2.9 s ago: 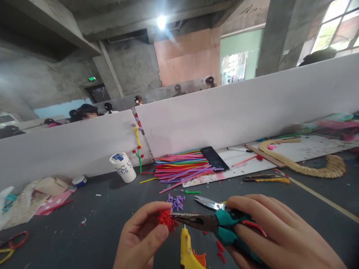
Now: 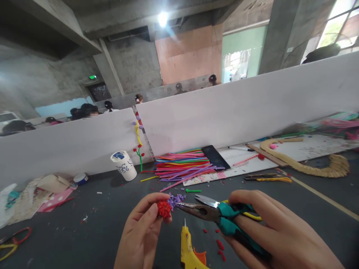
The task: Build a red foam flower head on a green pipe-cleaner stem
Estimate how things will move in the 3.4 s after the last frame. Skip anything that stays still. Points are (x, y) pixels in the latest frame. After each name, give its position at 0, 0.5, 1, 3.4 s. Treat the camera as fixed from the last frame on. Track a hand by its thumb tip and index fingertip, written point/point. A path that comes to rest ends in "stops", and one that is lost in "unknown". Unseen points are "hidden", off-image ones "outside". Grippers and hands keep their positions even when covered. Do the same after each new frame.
red foam flower head: (164, 209) (168, 214) (168, 215) (168, 212)
left hand: (159, 200)/(164, 196) (168, 210)/(165, 200) (168, 211)/(166, 202) (176, 212)/(172, 204)
right hand: (237, 225)/(233, 232) (235, 230)/(232, 241) (237, 228)/(226, 234) (240, 226)/(224, 222)

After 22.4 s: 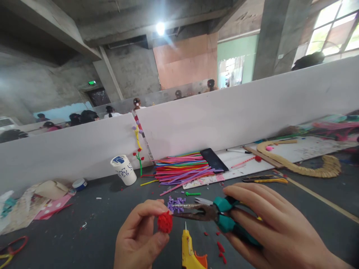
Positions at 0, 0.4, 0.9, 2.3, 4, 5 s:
red foam flower head: (165, 223) (169, 227) (170, 229) (167, 228) (168, 217) (172, 230)
teal-handled needle-nose pliers: (213, 213) (213, 221) (213, 224) (213, 221) (210, 218) (215, 224)
left hand: (169, 228)/(160, 216) (176, 234)/(164, 221) (176, 235)/(166, 222) (168, 230)/(161, 220) (173, 219)/(161, 214) (170, 238)/(167, 223)
right hand: (233, 219)/(229, 224) (233, 231)/(232, 245) (233, 230)/(234, 247) (239, 229)/(231, 229) (245, 225)/(222, 218) (237, 227)/(230, 240)

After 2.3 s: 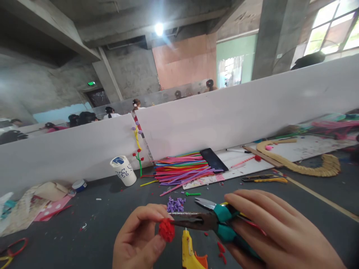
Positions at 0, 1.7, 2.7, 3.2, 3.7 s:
red foam flower head: (166, 229) (168, 218) (171, 231) (169, 225) (165, 231)
teal-handled needle-nose pliers: (212, 222) (210, 219) (215, 225) (214, 224) (216, 229)
left hand: (167, 232)/(160, 221) (172, 220)/(160, 215) (169, 239)/(166, 224) (167, 229)/(165, 218) (161, 240)/(161, 223)
right hand: (238, 229)/(230, 229) (244, 226)/(221, 218) (236, 227)/(230, 240) (248, 224)/(222, 218) (239, 234)/(237, 245)

